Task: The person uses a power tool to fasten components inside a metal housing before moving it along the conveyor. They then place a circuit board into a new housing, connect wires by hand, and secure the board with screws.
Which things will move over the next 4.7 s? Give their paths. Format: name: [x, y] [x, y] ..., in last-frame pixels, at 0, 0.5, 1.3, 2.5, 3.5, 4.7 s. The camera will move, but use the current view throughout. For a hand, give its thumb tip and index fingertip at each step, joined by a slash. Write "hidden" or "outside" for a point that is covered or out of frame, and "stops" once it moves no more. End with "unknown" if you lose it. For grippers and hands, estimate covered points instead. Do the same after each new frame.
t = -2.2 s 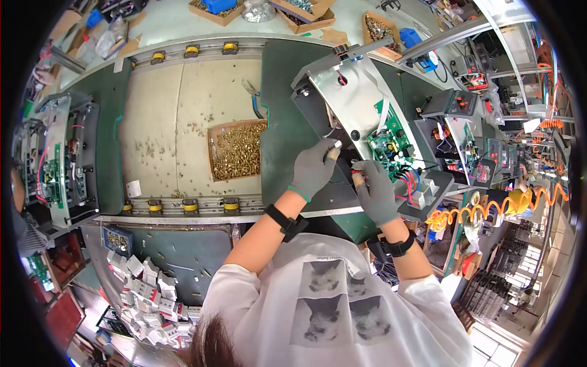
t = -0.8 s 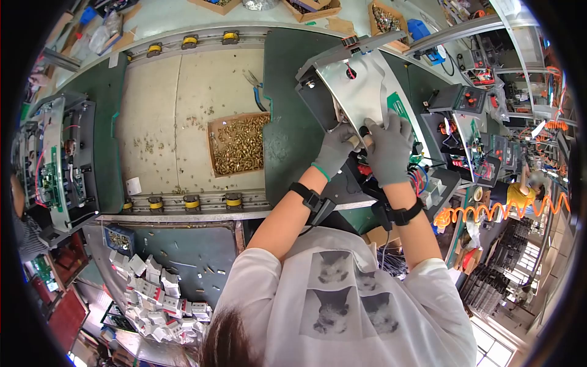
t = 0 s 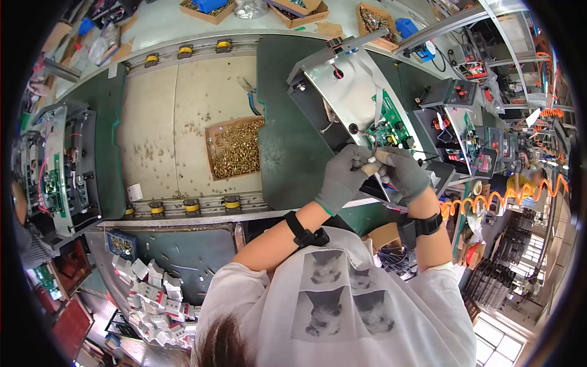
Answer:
thin red and black wire with white connector: [370, 139] [371, 142] [368, 128] [369, 122] stops
thin wire lead with white plug: hidden hidden hidden [351, 178] [373, 168] [372, 168]
left hand: [372, 167]/[369, 154] [365, 156]/[366, 154] [341, 156]/[343, 155] [352, 185]/[353, 175] [362, 165]/[363, 162] [366, 172]/[365, 159]
right hand: [379, 154]/[373, 158] [374, 157]/[376, 156] [379, 138]/[385, 141] [345, 186]/[345, 178] [394, 172]/[400, 161] [381, 169]/[380, 162]

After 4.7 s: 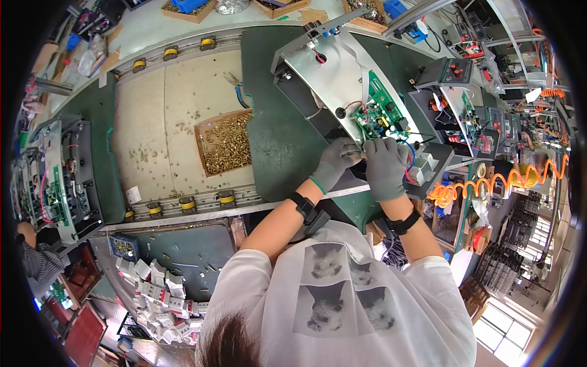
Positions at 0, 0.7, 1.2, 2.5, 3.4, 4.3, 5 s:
thin wire lead with white plug: [363, 153] [380, 137] [364, 153] [358, 129] [358, 122] [358, 122] [349, 122]
left hand: [358, 158]/[356, 145] [354, 154]/[352, 146] [360, 151]/[361, 143] [340, 135]/[346, 130] [338, 135]/[346, 131] [360, 125]/[362, 115] [352, 125]/[353, 115]
right hand: [372, 154]/[370, 147] [397, 131]/[402, 126] [369, 155]/[373, 143] [367, 116]/[368, 115] [367, 119]/[374, 118] [447, 164]/[450, 161] [441, 162]/[444, 155]

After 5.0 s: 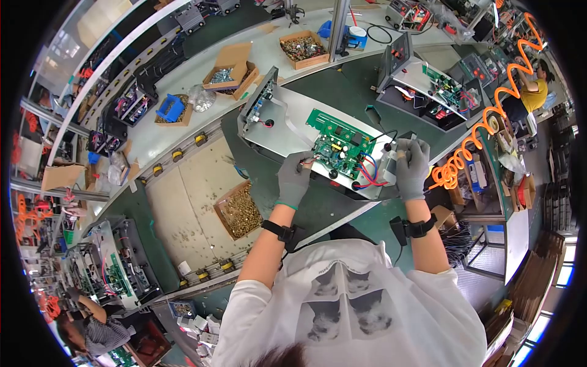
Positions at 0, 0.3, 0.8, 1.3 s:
left hand: [310, 163]/[308, 155] [312, 157]/[310, 153] [313, 190]/[311, 173] [296, 220]/[299, 205]

